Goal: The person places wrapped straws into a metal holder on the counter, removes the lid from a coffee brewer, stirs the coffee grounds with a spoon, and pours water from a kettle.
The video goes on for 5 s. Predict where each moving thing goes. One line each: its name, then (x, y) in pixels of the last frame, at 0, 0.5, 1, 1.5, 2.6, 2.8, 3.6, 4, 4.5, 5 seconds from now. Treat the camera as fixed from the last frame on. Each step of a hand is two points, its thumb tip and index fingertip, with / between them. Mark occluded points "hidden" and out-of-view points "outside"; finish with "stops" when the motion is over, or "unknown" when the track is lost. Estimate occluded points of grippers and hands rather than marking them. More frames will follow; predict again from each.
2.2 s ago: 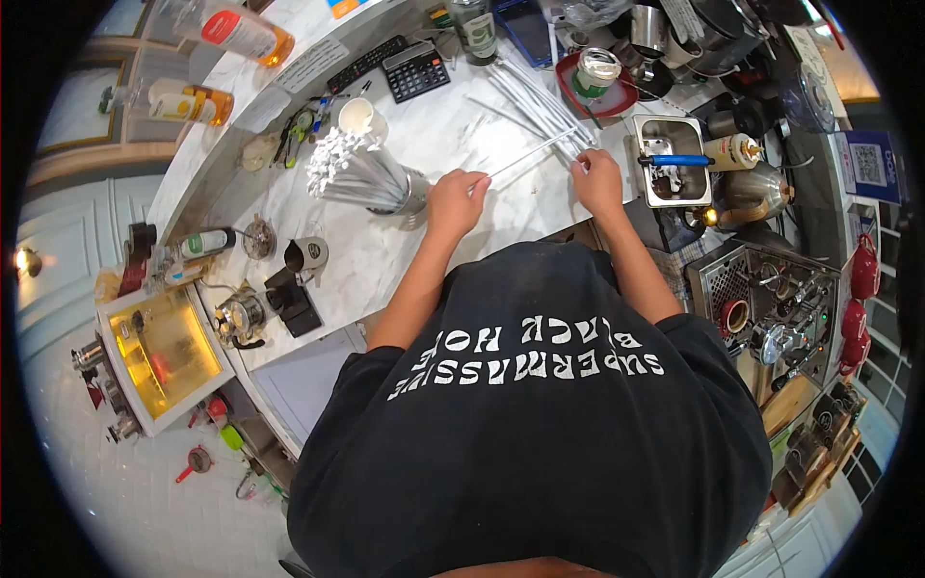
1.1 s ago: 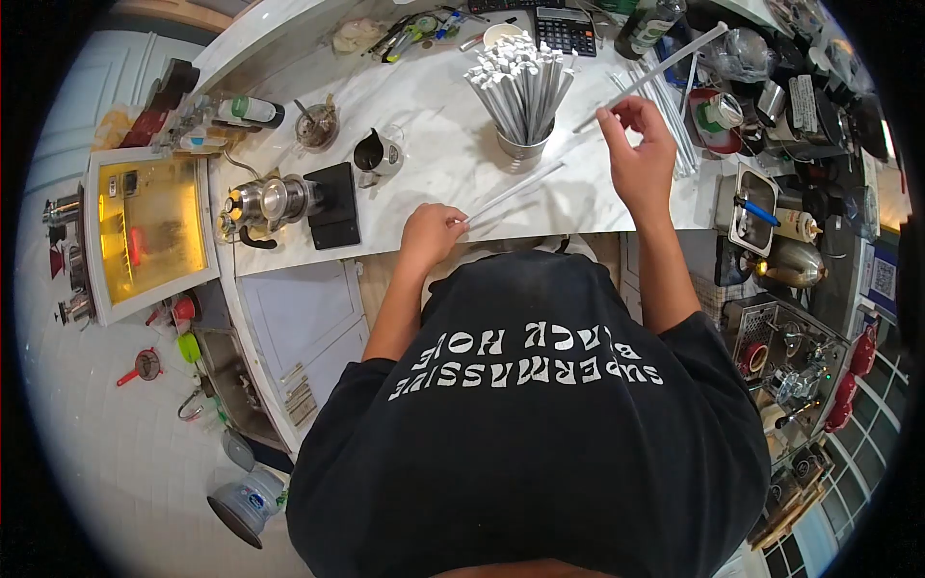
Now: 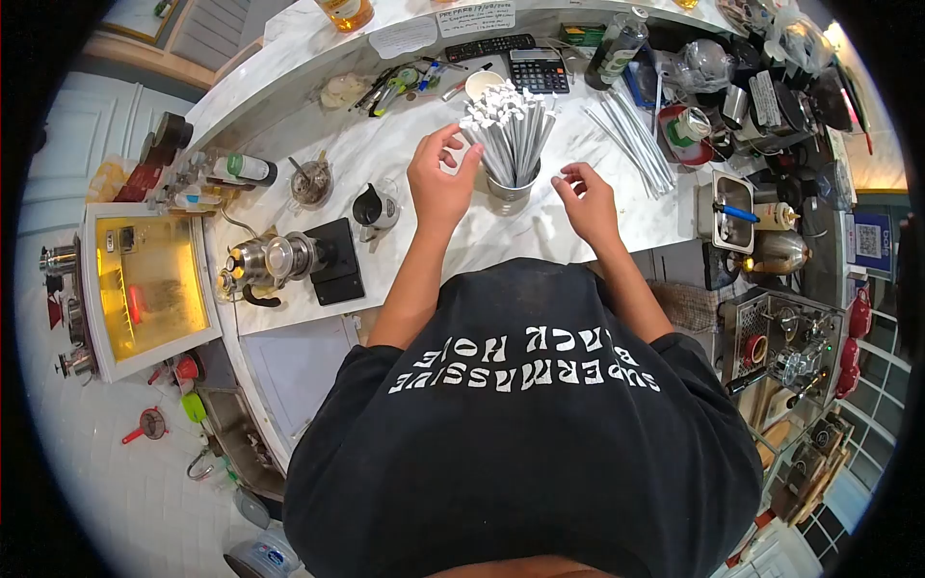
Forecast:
white wrapped straw: hidden hidden hidden hidden (684, 143) (688, 146) (636, 135) (595, 106) (553, 140) hidden
white wrapped straw: hidden hidden hidden hidden hidden hidden (573, 166) (480, 210) (480, 141) hidden
left hand: (479, 148)/(461, 128) (488, 152)/(467, 123) (489, 160)/(471, 121) (526, 197)/(479, 167) (634, 156)/(617, 153) (632, 158)/(615, 154) (593, 196)/(579, 197) (504, 224)/(491, 228) (508, 165)/(490, 159) (500, 158)/(472, 114)
right hand: (554, 181)/(563, 171) (528, 136)/(539, 121) (539, 150)/(546, 135) (626, 160)/(632, 153) (677, 177)/(678, 177) (680, 179)/(680, 179) (629, 176)/(630, 170) (565, 141)/(569, 127) (568, 193)/(573, 179) (559, 151)/(568, 127)

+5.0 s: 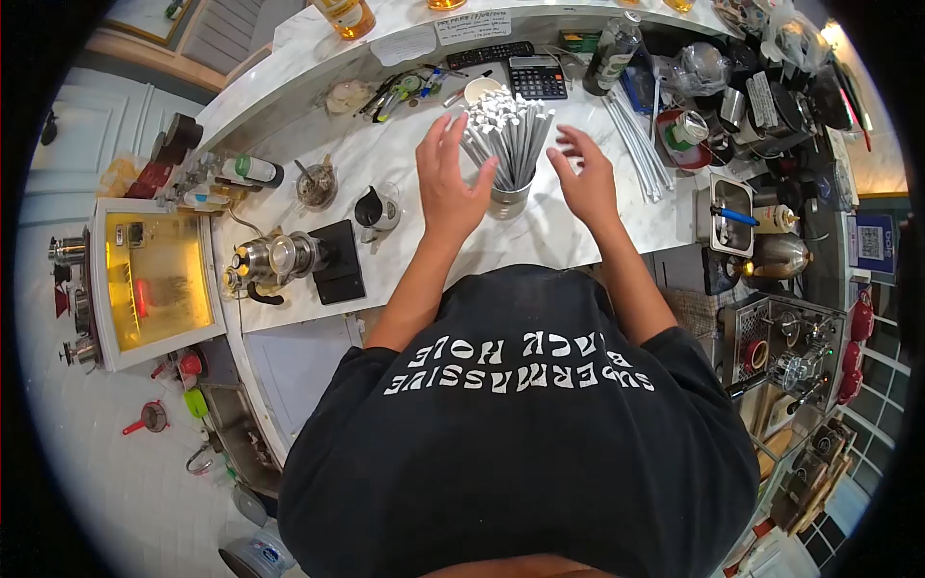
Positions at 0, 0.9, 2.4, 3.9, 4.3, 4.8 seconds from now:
left hand: (491, 160)/(463, 118) (510, 160)/(487, 115) (483, 146)/(483, 115) (496, 102)/(456, 84) (473, 127)/(427, 106) (508, 209)/(500, 201)
right hand: (551, 154)/(559, 130) (534, 137)/(527, 103) (534, 144)/(528, 109) (534, 147)/(513, 111) (568, 156)/(563, 111) (638, 172)/(645, 162)

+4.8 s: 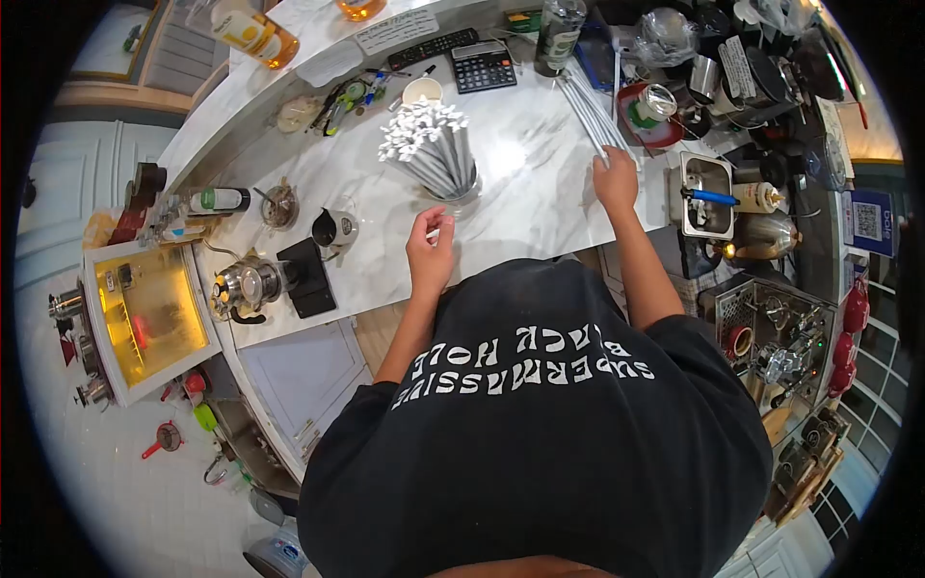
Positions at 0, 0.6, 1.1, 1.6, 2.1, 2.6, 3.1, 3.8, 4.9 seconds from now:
white wrapped straw: hidden hidden hidden (612, 129) (617, 138) (633, 137) (639, 124) (631, 131) (623, 136)
white wrapped straw: hidden hidden hidden hidden hidden hidden hidden (579, 121) (566, 138)
left hand: (450, 218)/(444, 209) (530, 202)/(525, 197) (555, 187)/(551, 181) (519, 216)/(518, 208) (512, 218)/(511, 209) (570, 174)/(560, 174) (608, 168)/(590, 161) (570, 165)/(551, 156) (565, 173)/(553, 159)
right hand: (597, 158)/(605, 146) (605, 156)/(607, 155) (617, 166)/(619, 161) (606, 187)/(611, 180) (606, 205)/(610, 198) (631, 192)/(635, 186) (644, 192)/(647, 188) (639, 195)/(642, 190) (635, 196)/(638, 191)

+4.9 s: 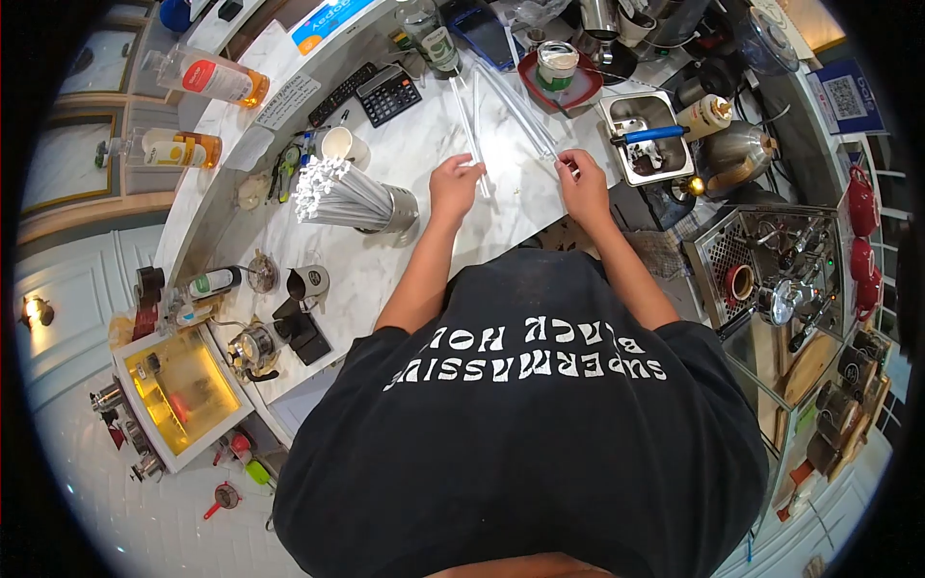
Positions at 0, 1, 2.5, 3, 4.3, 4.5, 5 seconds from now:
white wrapped straw: (522, 110) (354, 179) hidden hidden hidden hidden hidden
white wrapped straw: (468, 134) (328, 283) hidden (352, 235) stops
white wrapped straw: (477, 110) (477, 110) (477, 110) (476, 111) (557, 104) (532, 96) (410, 144)
white wrapped straw: hidden hidden hidden hidden hidden (484, 104) (401, 227)
left hand: (481, 168)/(469, 159) (352, 275)/(348, 271) (345, 217)/(299, 193) (335, 264)/(295, 256) (518, 123)/(503, 130) (507, 135)/(496, 141) (429, 234)/(423, 236)
right hand: (557, 165)/(559, 158) (373, 213)/(362, 192) (350, 199)/(328, 177) (463, 149)/(474, 141) (566, 138)/(570, 133) (553, 140)/(554, 122) (443, 169)/(436, 160)

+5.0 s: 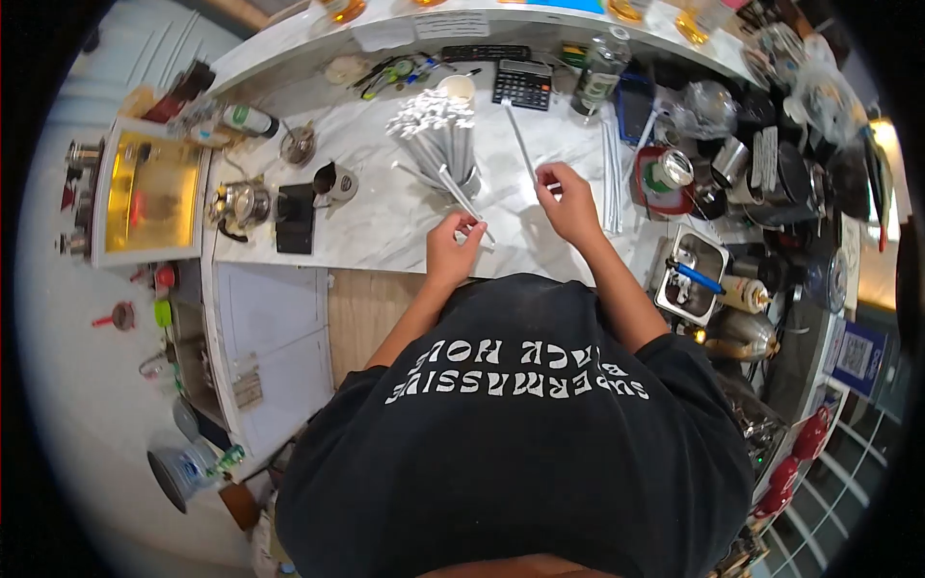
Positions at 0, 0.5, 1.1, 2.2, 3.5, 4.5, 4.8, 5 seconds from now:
round metal brewer lid: (253, 201) (253, 201) (253, 201) (253, 201) (243, 205) (334, 236) stops
left hand: (484, 226)/(477, 223) (436, 179)/(423, 166) (446, 138)/(437, 102) (423, 228)/(392, 199) (241, 282)/(238, 271) (258, 270)/(259, 259) (256, 264)/(257, 253) (260, 260)/(261, 250)
right hand: (538, 186)/(538, 174) (474, 168)/(481, 148) (477, 128)/(474, 111) (495, 210)/(501, 189) (244, 221)/(238, 196) (331, 249)/(335, 225) (336, 203)/(351, 185) (327, 165)/(347, 151)

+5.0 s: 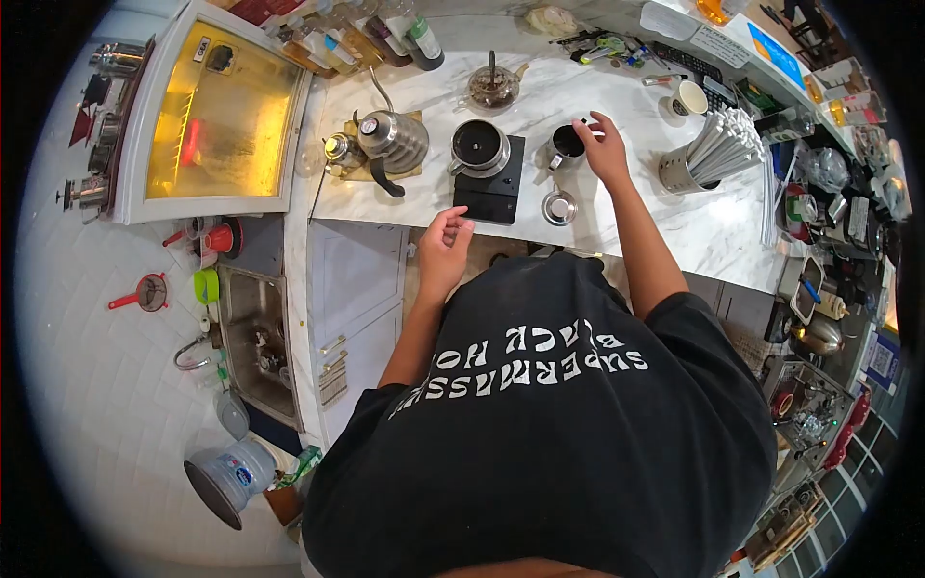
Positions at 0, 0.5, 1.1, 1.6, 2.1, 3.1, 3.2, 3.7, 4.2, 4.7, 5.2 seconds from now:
small spoon: (581, 124) (563, 143) (548, 128) (491, 151) (480, 157) (490, 158) (480, 159) (478, 152) (488, 153) (483, 158) (478, 152)
left hand: (470, 224)/(465, 211) (465, 221)/(459, 209) (448, 177)/(434, 163) (457, 171)/(453, 172) (460, 169)/(459, 178) stops
right hand: (576, 125)/(588, 116) (564, 152)/(561, 143) (565, 147)/(562, 133) (504, 165)/(496, 152) (492, 175)/(481, 160) (504, 182)/(491, 163) (495, 181)/(480, 163) (491, 173)/(481, 156) (503, 177)/(490, 159) (496, 179)/(482, 163) (494, 170)/(482, 155)

